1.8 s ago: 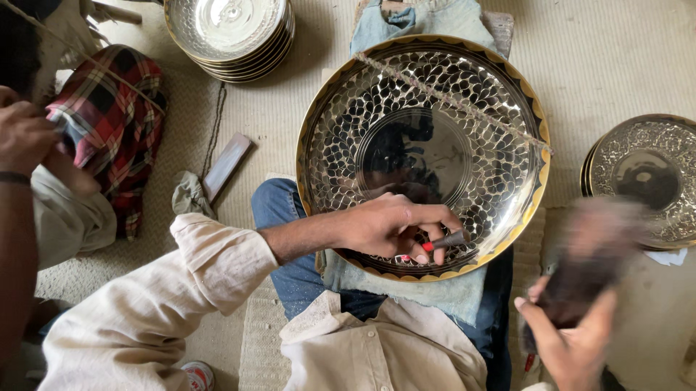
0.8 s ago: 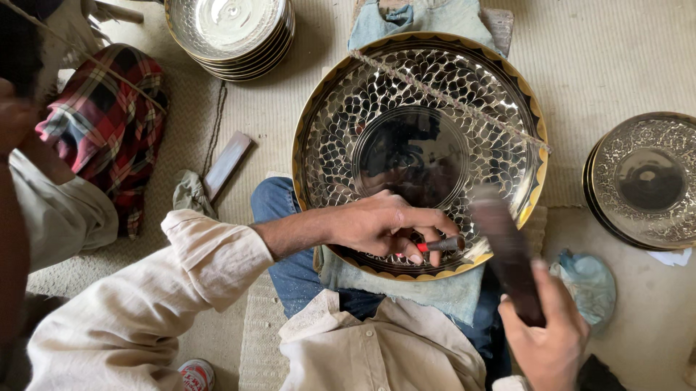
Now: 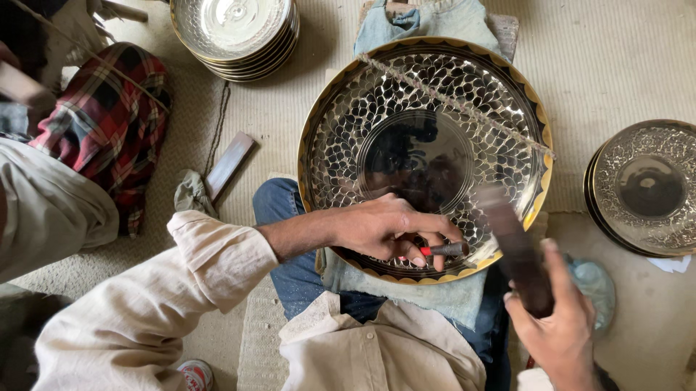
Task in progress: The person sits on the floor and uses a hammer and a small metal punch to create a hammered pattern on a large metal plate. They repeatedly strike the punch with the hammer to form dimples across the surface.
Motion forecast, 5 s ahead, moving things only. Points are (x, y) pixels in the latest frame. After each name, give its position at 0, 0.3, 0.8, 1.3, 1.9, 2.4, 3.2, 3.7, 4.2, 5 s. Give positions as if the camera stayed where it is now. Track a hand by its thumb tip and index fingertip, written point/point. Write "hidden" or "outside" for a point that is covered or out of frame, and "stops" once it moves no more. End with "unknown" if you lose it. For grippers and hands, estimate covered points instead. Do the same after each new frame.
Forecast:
dark wooden mallet stick: (520, 261) (526, 265) (536, 262) (604, 261) (564, 269) (515, 271) (520, 263) (519, 272) (553, 259) (588, 289)
small metal punch with red band: (438, 251) (438, 251) (438, 252) (441, 242) (438, 247) (439, 248) (437, 248) (439, 251) (440, 241) (440, 234)
right hand: (504, 296)/(532, 250) (513, 296)/(529, 254) (514, 299)/(545, 248) (521, 287)/(576, 252) (501, 296)/(566, 278) (506, 301)/(545, 267) (509, 292)/(534, 251) (521, 298)/(539, 253) (521, 294)/(573, 246) (518, 297)/(590, 283)

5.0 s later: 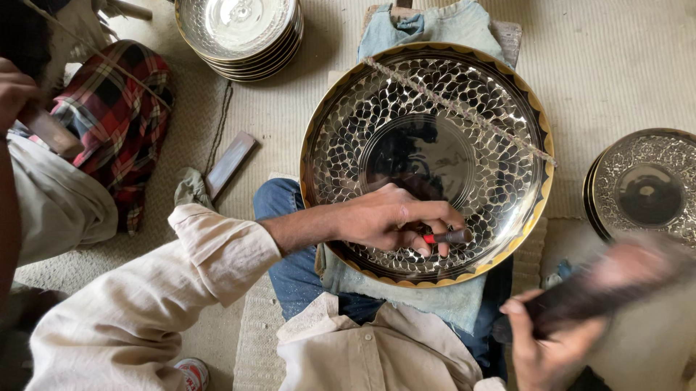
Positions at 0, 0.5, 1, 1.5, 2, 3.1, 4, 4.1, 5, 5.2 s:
dark wooden mallet stick: (587, 295) (564, 255) (511, 254) (559, 240) (523, 253) (607, 343) (516, 269) (517, 277) (542, 276) (564, 285)
left hand: (423, 248)/(465, 230) (420, 246)/(465, 229) (418, 249)/(469, 228) (415, 245)/(467, 229) (412, 243)/(467, 229) (424, 255)/(465, 241) (419, 253)/(468, 246) (415, 249)/(465, 245) (410, 248)/(469, 245) (414, 243)/(467, 239)
right hand: (518, 302)/(590, 289) (510, 291)/(543, 263) (510, 291)/(549, 242) (515, 287)/(551, 234) (519, 289)/(554, 232) (526, 322)/(593, 328) (508, 299)/(552, 256) (513, 301)/(548, 261) (521, 308)/(561, 261) (517, 305)/(571, 275)

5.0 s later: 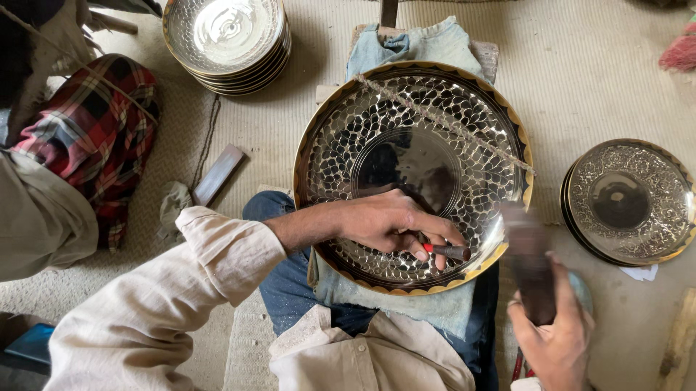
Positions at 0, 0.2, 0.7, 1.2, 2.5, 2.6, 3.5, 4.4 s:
dark wooden mallet stick: (533, 272) (553, 279) (530, 294) (548, 286) (519, 275) (523, 280) (553, 306) (501, 235)
small metal punch with red band: (440, 250) (443, 242) (446, 248) (443, 248) (444, 250) (444, 249) (415, 218) (408, 238)
left hand: (410, 248)/(466, 243) (414, 244)/(464, 237) (425, 247)/(470, 240) (426, 256)/(469, 244) (415, 250)/(470, 246) (421, 252)/(470, 245) (416, 235)/(424, 204) (409, 253)/(411, 214)
right hand: (514, 303)/(550, 256) (511, 301)/(559, 269) (478, 302)/(530, 283) (494, 304)/(557, 278) (518, 309)/(553, 265) (519, 307)/(543, 266) (485, 297)/(508, 295) (540, 270)/(503, 214)

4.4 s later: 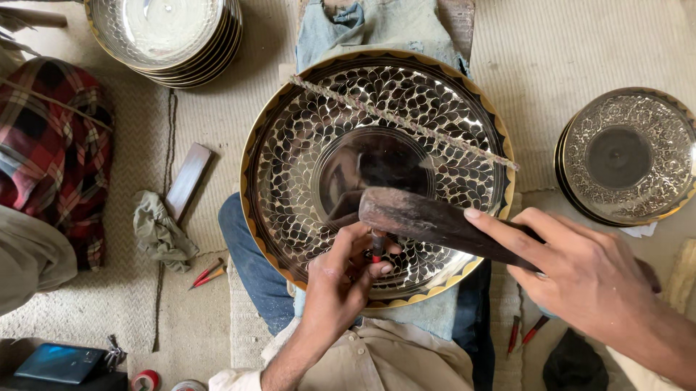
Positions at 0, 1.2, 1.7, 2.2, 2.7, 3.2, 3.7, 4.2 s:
dark wooden mallet stick: (478, 234) (476, 232) (470, 233) (474, 219) (475, 245) (495, 238) (472, 226) (473, 226)
left hand: (380, 264)/(376, 225) (385, 265)/(375, 228) (381, 265)/(376, 231) (378, 265)/(377, 233) (378, 261)/(367, 231) (381, 262)/(374, 239) (381, 262)/(374, 232) (382, 262)/(378, 232)
right hand: (522, 267)/(478, 212) (524, 268)/(478, 191) (530, 265)/(468, 196) (522, 261)/(474, 191) (528, 275)/(470, 209) (539, 246)/(484, 205) (523, 267)/(470, 203) (518, 269)/(484, 192)

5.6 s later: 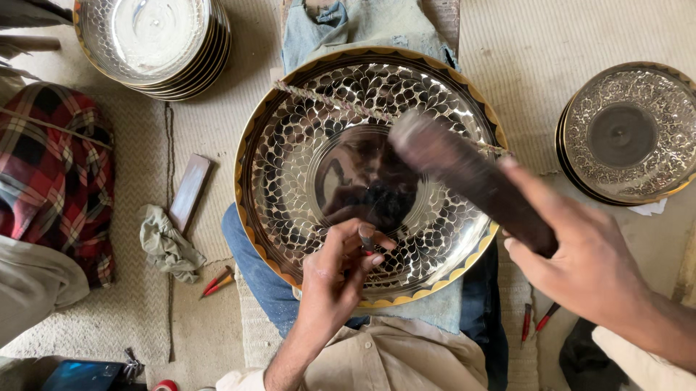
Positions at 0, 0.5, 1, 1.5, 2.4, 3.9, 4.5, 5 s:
dark wooden mallet stick: (487, 191) (469, 222) (505, 176) (474, 202) (471, 227) (472, 233) (491, 240) (482, 216)
right hand: (513, 242)/(503, 162) (526, 250)/(465, 191) (503, 245)/(523, 158) (518, 255)/(468, 189) (527, 256)/(468, 185) (525, 261)/(462, 197) (515, 264)/(489, 197) (516, 267)/(485, 189)

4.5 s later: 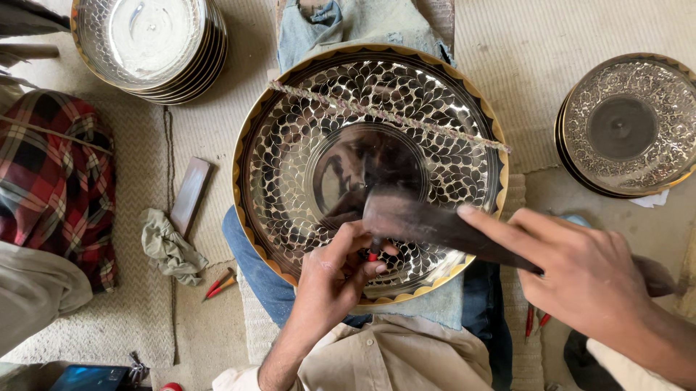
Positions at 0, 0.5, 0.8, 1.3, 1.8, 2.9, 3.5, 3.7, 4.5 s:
dark wooden mallet stick: (489, 239) (480, 215) (488, 238) (479, 210) (486, 235) (557, 286) (580, 379) (540, 332) (506, 301)
small metal punch with red band: (374, 250) (378, 244) (377, 247) (378, 247) (375, 248) (413, 261) (420, 290) (420, 290) (422, 278)
left hand: (373, 263)/(376, 227) (376, 264)/(376, 227) (372, 263)/(377, 227) (373, 263)/(376, 229) (377, 264)/(378, 230) (403, 283)/(432, 250) (395, 294)/(446, 287) (393, 291)/(446, 286) (408, 295)/(446, 273)
right hand: (514, 262)/(486, 196) (515, 266)/(482, 188) (513, 264)/(477, 193) (514, 261)/(482, 182) (520, 261)/(476, 190) (487, 313)/(523, 295) (513, 333)/(528, 341) (504, 332)/(545, 322) (504, 323)/(546, 299)

